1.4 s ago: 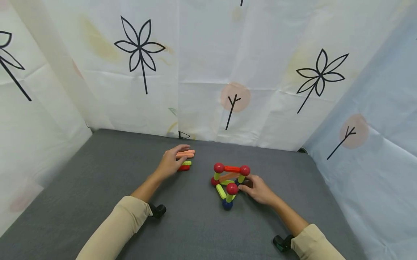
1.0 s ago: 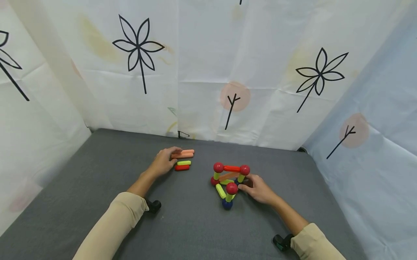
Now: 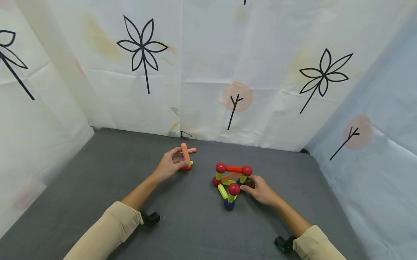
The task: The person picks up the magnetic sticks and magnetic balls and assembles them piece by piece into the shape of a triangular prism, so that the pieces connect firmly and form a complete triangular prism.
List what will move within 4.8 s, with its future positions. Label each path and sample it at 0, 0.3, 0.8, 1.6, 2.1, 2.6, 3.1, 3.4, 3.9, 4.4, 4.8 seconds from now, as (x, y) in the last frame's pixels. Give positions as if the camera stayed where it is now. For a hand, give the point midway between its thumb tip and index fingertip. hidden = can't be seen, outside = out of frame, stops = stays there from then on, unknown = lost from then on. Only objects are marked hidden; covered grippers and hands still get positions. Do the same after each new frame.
long peach magnetic stick: (186, 154) (207, 173) (222, 185) (225, 189) (225, 189) (225, 189) (225, 189) (225, 189) (225, 189) (221, 183) (221, 178)
short red magnetic stick: (186, 168) (186, 168) (186, 168) (185, 168) (185, 168) (199, 172) (224, 180) (228, 181) (227, 179) (224, 176) (224, 165)
left hand: (187, 156) (206, 173) (223, 186) (202, 172) (184, 168) (196, 167) (218, 173) (221, 173) (218, 171) (220, 188) (214, 179)

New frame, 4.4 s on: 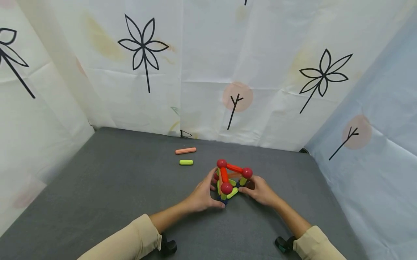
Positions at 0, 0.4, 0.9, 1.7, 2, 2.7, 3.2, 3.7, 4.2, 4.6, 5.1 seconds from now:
magnetic stick-and-ball structure: (231, 181) (230, 176) (227, 173) stops
long peach magnetic stick: (221, 182) (221, 177) (222, 171) (223, 168) stops
short red magnetic stick: (224, 176) (224, 165) (223, 159) stops
long peach magnetic stick: (186, 151) (186, 151) (186, 151) (186, 151) (186, 150) (186, 152) (203, 175) (220, 181) (224, 180) stops
left hand: (220, 187) (214, 178) (209, 173) (176, 147) (175, 147) (174, 149) (191, 168) (209, 173) (215, 169) (218, 168) (194, 162)

